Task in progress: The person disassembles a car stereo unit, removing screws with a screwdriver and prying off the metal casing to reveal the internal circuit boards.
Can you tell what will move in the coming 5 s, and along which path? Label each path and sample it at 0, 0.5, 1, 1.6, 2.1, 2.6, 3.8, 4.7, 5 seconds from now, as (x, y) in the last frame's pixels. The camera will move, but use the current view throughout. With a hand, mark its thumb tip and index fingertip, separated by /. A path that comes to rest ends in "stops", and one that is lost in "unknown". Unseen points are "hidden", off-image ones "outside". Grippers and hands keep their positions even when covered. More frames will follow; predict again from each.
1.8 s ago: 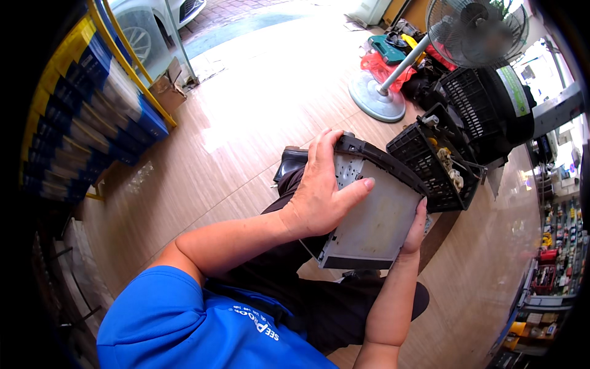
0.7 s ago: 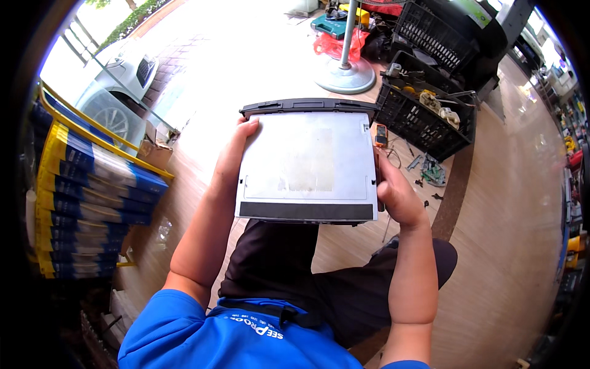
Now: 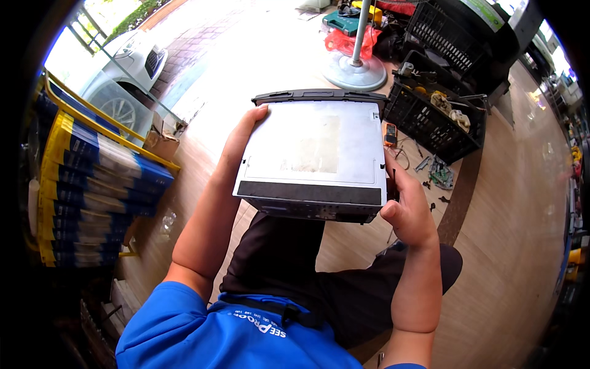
car stereo unit with black faceplate: (313, 157) (322, 157) (331, 150) (334, 145) (332, 146) (333, 146) (329, 152) (321, 143) (323, 146)
grey metal cover with black strip: (313, 150) (322, 137) (332, 123) (351, 131) (355, 137) (354, 134) (349, 143) (339, 134) (334, 149)
screwdriver with green and black handle: (393, 184) hidden hidden hidden (389, 199) (388, 195) hidden hidden (399, 195)
left hand: (263, 107)/(284, 117) (269, 98)/(274, 106) (280, 93)/(285, 90) (299, 96)/(285, 89) (315, 96)/(301, 82) (297, 94)/(294, 90) (281, 135)/(280, 117) (290, 98)/(308, 102) (283, 144)/(290, 111)
right hand: (391, 214)/(378, 145) (403, 185)/(388, 141) (406, 160)/(380, 148) (360, 180)/(401, 146) (345, 199)/(371, 160) (351, 199)/(375, 155) (350, 207)/(376, 163) (355, 201)/(358, 162) (420, 204)/(413, 146)

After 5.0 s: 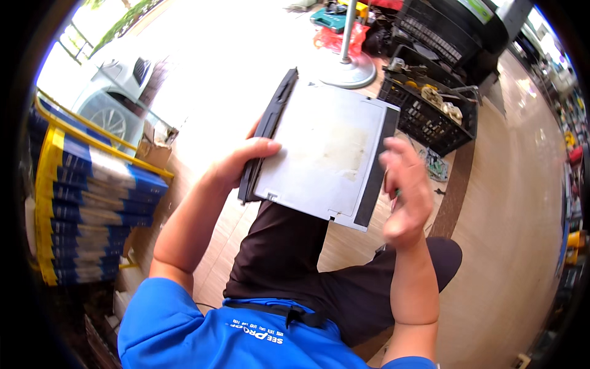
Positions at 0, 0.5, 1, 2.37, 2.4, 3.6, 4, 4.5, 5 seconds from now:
car stereo unit with black faceplate: (315, 149) (338, 165) (345, 169) (340, 185) (339, 184) (334, 184) (334, 184) (330, 181) (326, 176)
grey metal cover with black strip: (326, 152) (349, 168) (353, 173) (350, 189) (349, 188) (342, 186) (343, 186) (338, 183) (332, 179)
screwdriver with green and black handle: (395, 196) (427, 169) (436, 156) (416, 164) (415, 163) (411, 159) (416, 165) (412, 168) (405, 175)
left hand: (275, 152)/(280, 116) (305, 168)/(300, 117) (306, 168)/(303, 124) (316, 196)/(306, 129) (316, 195)/(306, 129) (293, 187)/(294, 135) (291, 187)/(291, 138) (284, 184)/(288, 136) (276, 177)/(286, 143)
right hand: (417, 204)/(405, 145) (449, 148)/(436, 131) (446, 141)/(430, 128) (400, 151)/(412, 162) (398, 152)/(410, 163) (386, 157)/(402, 162) (385, 159)/(398, 163) (383, 160)/(394, 166) (377, 170)/(382, 182)

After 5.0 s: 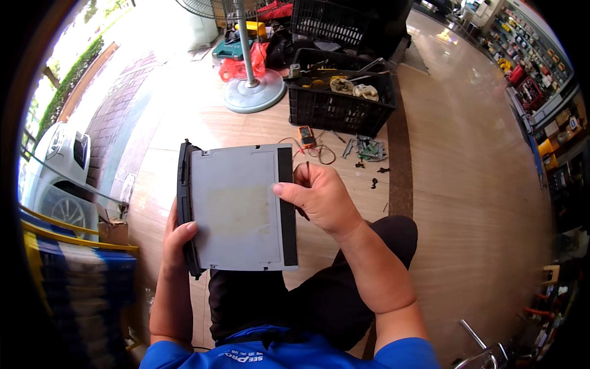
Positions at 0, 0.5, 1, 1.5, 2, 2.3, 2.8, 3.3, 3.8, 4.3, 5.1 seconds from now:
car stereo unit with black faceplate: (235, 208) (228, 206) (227, 207) (229, 208) (235, 194) (229, 194) (227, 194) (228, 197) (228, 198) (236, 209) (235, 201)
grey metal cover with black strip: (242, 208) (230, 207) (229, 207) (233, 208) (241, 191) (234, 177) (228, 179) (227, 179) (229, 178) (249, 181) (255, 198)
screwdriver with green and black handle: (306, 180) (303, 179) (286, 187) (297, 189) (311, 172) (311, 170) (290, 215) (287, 210) (283, 206) (349, 176) (342, 153)
left hand: (194, 224)/(200, 190) (181, 219)/(193, 193) (182, 220)/(194, 189) (182, 215)/(192, 191) (191, 189)/(202, 177) (182, 168)/(200, 174) (185, 170)/(205, 176) (186, 166)/(205, 173) (185, 168)/(205, 175) (191, 188)/(203, 164) (192, 207)/(189, 166)
right hand: (275, 187)/(287, 195) (272, 179)/(275, 192) (261, 196)/(279, 211) (268, 191)/(285, 206) (285, 162)/(291, 182) (288, 160)/(287, 171) (265, 234)/(262, 187) (253, 233)/(260, 184) (267, 236)/(271, 179) (329, 154)/(311, 152) (305, 165)/(307, 129)

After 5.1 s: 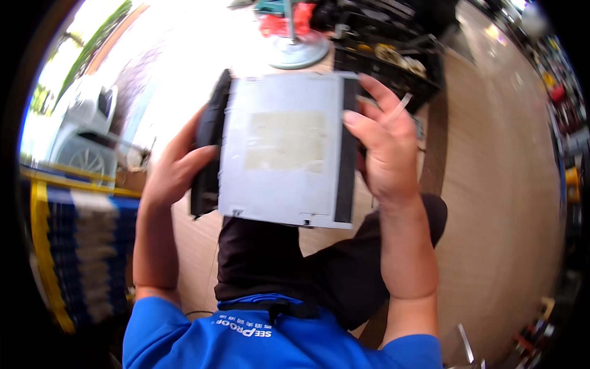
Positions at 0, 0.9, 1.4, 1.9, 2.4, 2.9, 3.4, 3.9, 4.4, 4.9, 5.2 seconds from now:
car stereo unit with black faceplate: (263, 152) (248, 136) (325, 160) (327, 159) (328, 156) (326, 149) stops
grey metal cover with black strip: (288, 148) (461, 155) (440, 146) (420, 132) (406, 134) (376, 118) (317, 97) (309, 118) (300, 124) (306, 124) (312, 108)
silver metal bracket with cutouts: hidden hidden hidden (404, 149) hidden hidden hidden hidden hidden (321, 164) (323, 148)
screwdriver with green and black handle: (395, 113) (526, 183) (500, 152) (482, 144) (469, 129) (429, 121) (386, 143) hidden hidden hidden hidden
left hand: (214, 151)/(216, 109) (211, 118)/(220, 96) (321, 134)/(328, 127) (324, 139)/(333, 133) (332, 130)/(338, 125) (318, 103)/(341, 108) (271, 43)/(279, 42) (302, 81)/(292, 74) (294, 89)/(288, 91) (299, 90)/(293, 93) (293, 71)/(290, 78)
right hand: (351, 118)/(357, 80) (516, 157)/(532, 151) (482, 142)/(495, 135) (465, 131)/(472, 132) (448, 123)/(461, 117) (415, 111)/(429, 101) (415, 86)/(363, 91) (352, 111)/(333, 110) (341, 120)/(317, 116) (333, 131)/(328, 128) (336, 130)/(333, 128)

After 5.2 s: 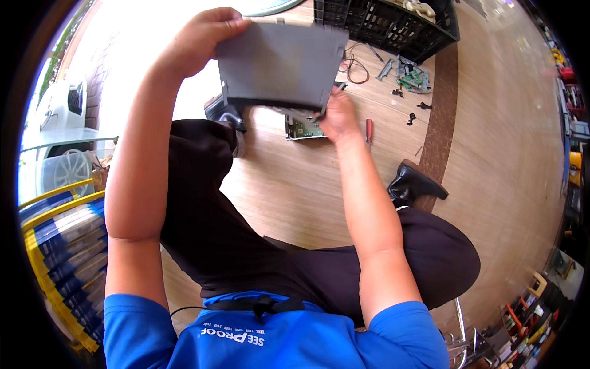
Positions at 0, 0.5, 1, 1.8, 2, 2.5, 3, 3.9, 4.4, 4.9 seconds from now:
grey metal cover with black strip: (280, 66) (265, 31) (268, 46) (274, 49) (272, 50) (274, 52) (272, 56) (269, 59) (276, 61) (274, 63)
silver metal bracket with cutouts: (302, 113) (332, 106) (317, 113) stops
screwdriver with green and black handle: hidden (367, 105) (348, 115) hidden hidden hidden hidden hidden hidden hidden
left hand: (246, 20)/(244, 29) outside outside outside outside outside outside outside outside unknown
right hand: (318, 89)/(314, 86) (353, 101)/(350, 101) (334, 105)/(330, 101) (335, 106)/(337, 101) (331, 108)/(336, 103) (333, 109)/(349, 97) (332, 108)/(349, 99) (334, 106)/(340, 107) (328, 128)/(318, 112) (317, 121)/(313, 110)

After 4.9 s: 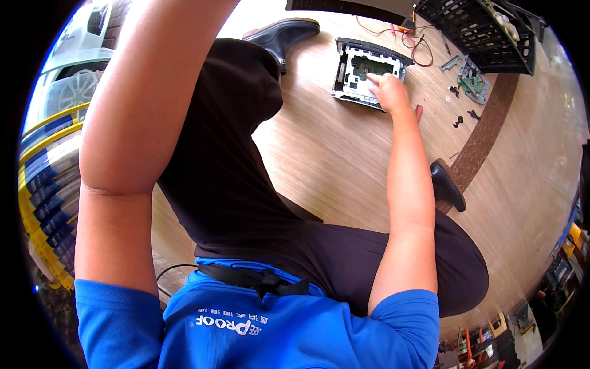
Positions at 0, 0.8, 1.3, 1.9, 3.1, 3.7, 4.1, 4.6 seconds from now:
grey metal cover with black strip: (365, 7) (359, 8) (360, 9) (360, 10) (346, 11) (351, 12) (348, 10) (356, 11)
screwdriver with green and black handle: hidden hidden hidden hidden (415, 90) (402, 118) (400, 116) (406, 126)
right hand: (369, 86)/(367, 73) (367, 84)/(368, 73) (366, 84)/(367, 74) (365, 86)/(366, 75) (403, 88)/(405, 88) (390, 110)/(394, 112) stops

